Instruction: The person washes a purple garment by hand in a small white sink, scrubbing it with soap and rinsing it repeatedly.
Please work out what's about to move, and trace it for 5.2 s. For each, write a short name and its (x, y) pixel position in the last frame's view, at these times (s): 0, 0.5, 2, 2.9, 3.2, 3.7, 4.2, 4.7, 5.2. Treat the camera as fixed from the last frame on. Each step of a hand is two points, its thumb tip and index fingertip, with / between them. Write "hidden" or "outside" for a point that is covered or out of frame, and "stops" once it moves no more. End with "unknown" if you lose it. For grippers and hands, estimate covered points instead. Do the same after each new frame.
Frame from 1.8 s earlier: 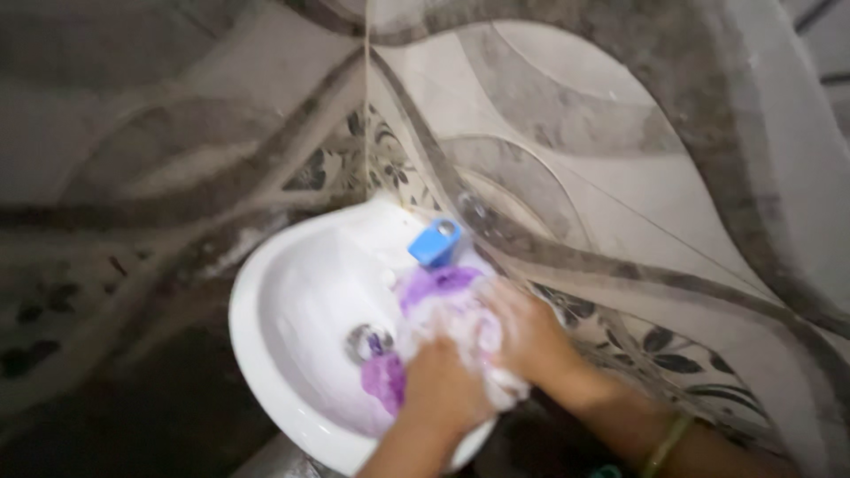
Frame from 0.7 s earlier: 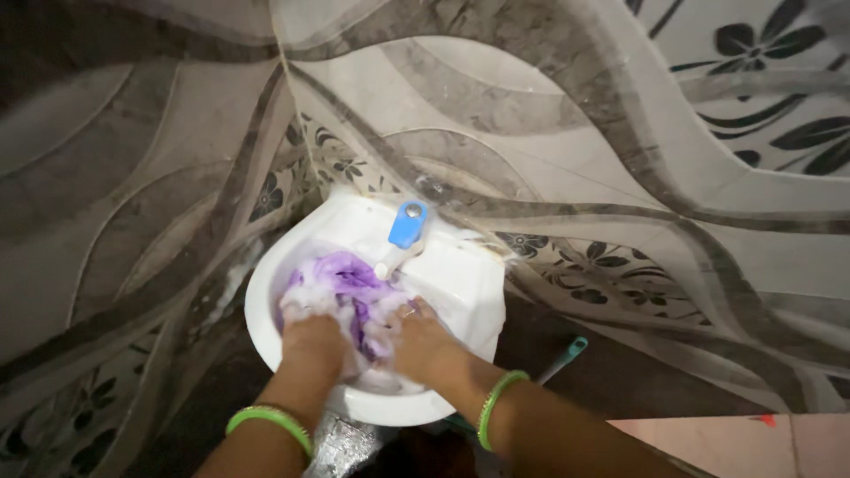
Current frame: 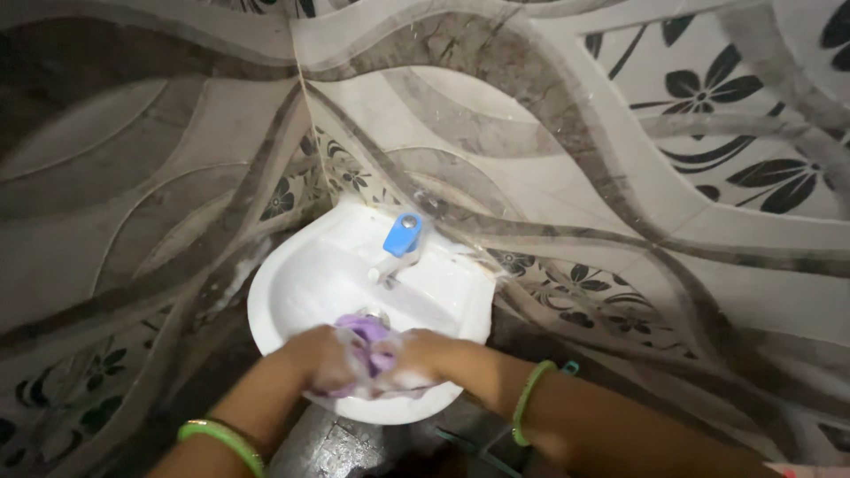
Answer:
soapy purple cloth: (364, 352) (329, 311) (352, 202) (328, 238) (307, 253) (327, 314) (400, 351) (361, 180) (380, 218)
left hand: (366, 389)/(364, 363) (326, 362)/(295, 349) (376, 258)/(356, 185) (324, 286)/(314, 267) (313, 302)/(293, 267) (343, 344)/(339, 337) (406, 381)/(396, 359) (397, 250)/(372, 193) (395, 263)/(393, 237)
right hand: (369, 397)/(375, 359) (360, 372)/(355, 341) (374, 219)/(376, 195) (353, 275)/(351, 242) (345, 289)/(338, 268) (374, 333)/(373, 327) (413, 366)/(409, 348) (394, 233)/(377, 179) (409, 257)/(409, 206)

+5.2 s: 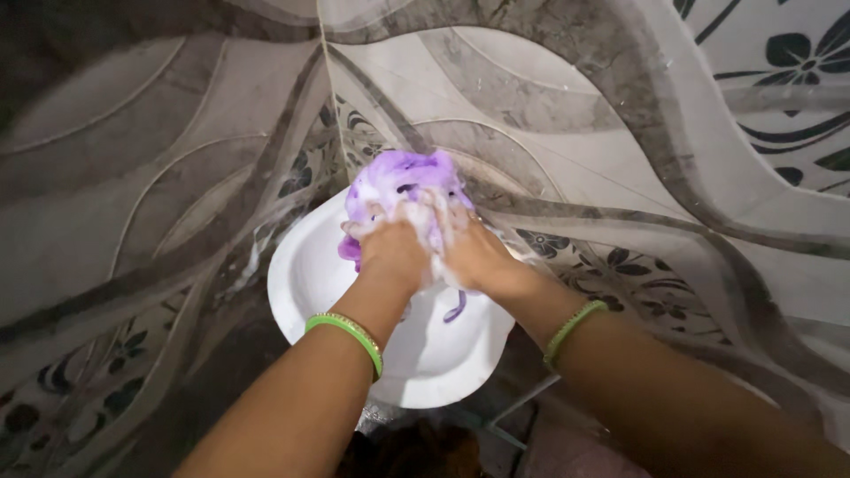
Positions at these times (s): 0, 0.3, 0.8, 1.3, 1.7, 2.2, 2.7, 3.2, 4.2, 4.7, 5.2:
soapy purple cloth: (404, 203) (419, 215) (412, 201) (323, 235) (359, 280) (382, 302) (395, 332) (368, 325) (359, 301) (413, 343) (350, 273)
left hand: (420, 250)/(416, 223) (424, 248)/(415, 234) (413, 245)/(412, 235) (327, 296)/(329, 261) (377, 344)/(368, 283) (402, 350)/(393, 345) (397, 341)/(391, 352) (368, 298)/(379, 291) (421, 324)/(394, 313) (431, 351)/(413, 327) (353, 284)/(378, 235)
right hand: (434, 243)/(434, 191) (437, 233)/(428, 192) (444, 240)/(440, 186) (321, 300)/(339, 243) (405, 345)/(383, 302) (436, 344)/(418, 323) (420, 322)/(424, 287) (389, 342)/(399, 288) (428, 317)/(416, 314) (423, 332)/(414, 307) (411, 327)/(423, 312)

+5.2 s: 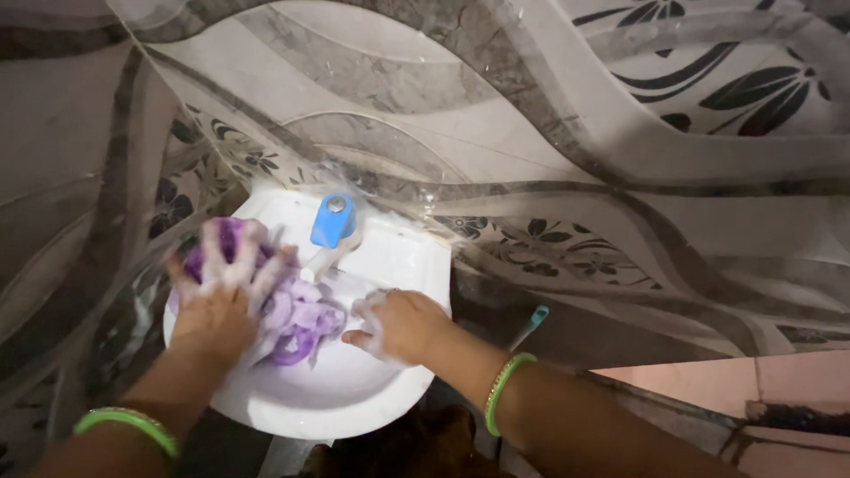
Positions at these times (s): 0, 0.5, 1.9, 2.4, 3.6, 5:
soapy purple cloth: (266, 299) (302, 309) (285, 314) (323, 369) (385, 315) (230, 339)
left hand: (273, 310)/(288, 249) (356, 319)/(305, 286) (277, 345)/(267, 338) (305, 376)/(296, 371) (435, 332)/(407, 332) (211, 376)/(210, 338)
right hand: (345, 340)/(358, 318) (357, 343)/(335, 300) (309, 359)/(312, 335) (340, 394)/(328, 382) (434, 310)/(393, 274) (231, 406)/(246, 368)

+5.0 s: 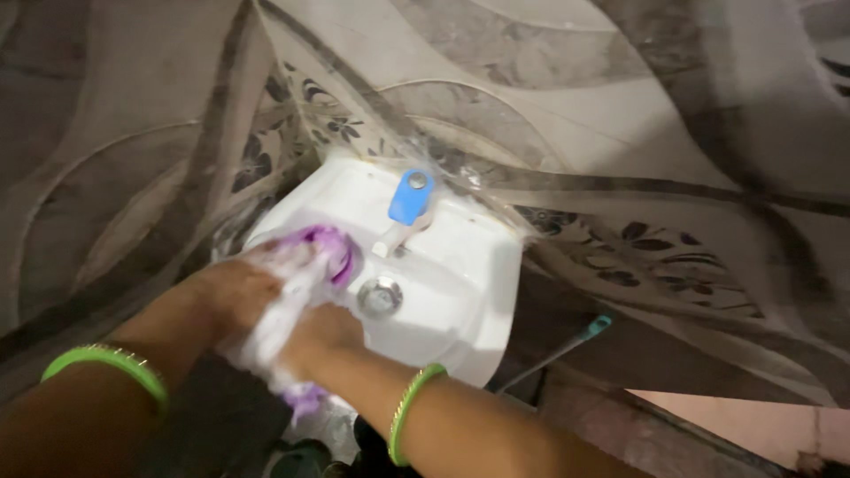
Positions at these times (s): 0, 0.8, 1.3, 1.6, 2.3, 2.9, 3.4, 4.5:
soapy purple cloth: (295, 299) (310, 326) (386, 361) (419, 351) (447, 331) (399, 365) (331, 346) (408, 349)
left hand: (275, 332)/(276, 295) (290, 372)/(290, 335) (385, 413)/(374, 379) (449, 401)/(423, 372) (501, 366)/(464, 359) (410, 418)/(386, 393) (322, 394)/(312, 362) (438, 402)/(396, 380)
right hand: (291, 364)/(307, 330) (327, 391)/(341, 365) (435, 401)/(437, 377) (467, 376)/(443, 344) (484, 327)/(471, 311) (440, 400)/(445, 384) (350, 401)/(360, 386) (447, 364)/(432, 334)

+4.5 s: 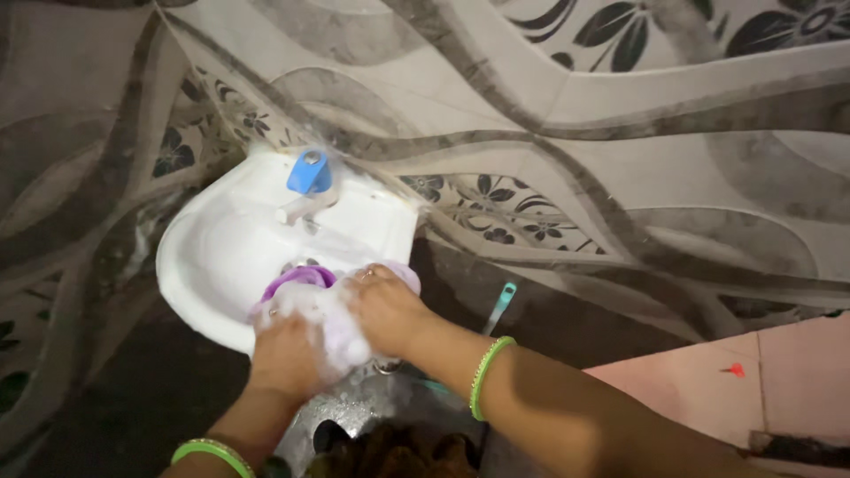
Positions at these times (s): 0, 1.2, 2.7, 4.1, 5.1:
soapy purple cloth: (325, 312) (338, 300) (239, 291) (348, 272) (357, 272)
left hand: (350, 357)/(316, 342) (367, 354)/(338, 335) (210, 326)/(212, 305) (404, 304)/(371, 297) (404, 309)/(373, 297)
right hand: (362, 325)/(350, 300) (381, 307)/(364, 287) (247, 358)/(269, 333) (398, 265)/(340, 250) (416, 288)/(361, 240)

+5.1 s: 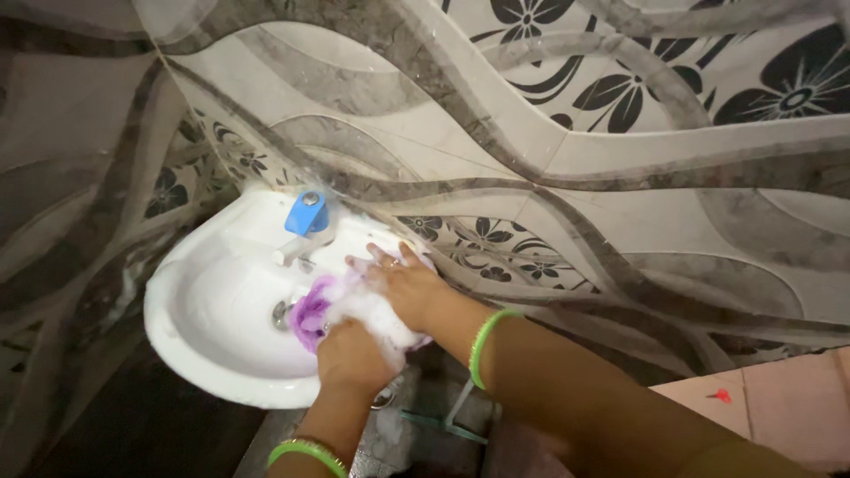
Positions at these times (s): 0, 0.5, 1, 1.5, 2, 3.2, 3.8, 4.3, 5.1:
soapy purple cloth: (352, 312) (335, 343) (336, 346) (274, 325) (291, 320) (274, 311) (253, 308) (267, 306) (228, 333)
left hand: (399, 349)/(367, 337) (371, 397)/(336, 343) (322, 319)/(317, 301) (243, 309)/(238, 283) (338, 338)/(325, 299) (360, 339)/(344, 327) (277, 349)/(253, 335) (308, 329)/(288, 301) (251, 374)/(253, 322)
right hand: (411, 328)/(356, 280) (377, 368)/(355, 315) (337, 335)/(318, 286) (285, 338)/(284, 276) (349, 338)/(335, 323) (304, 307)/(303, 288) (318, 354)/(303, 304) (297, 346)/(295, 290) (230, 376)/(255, 310)

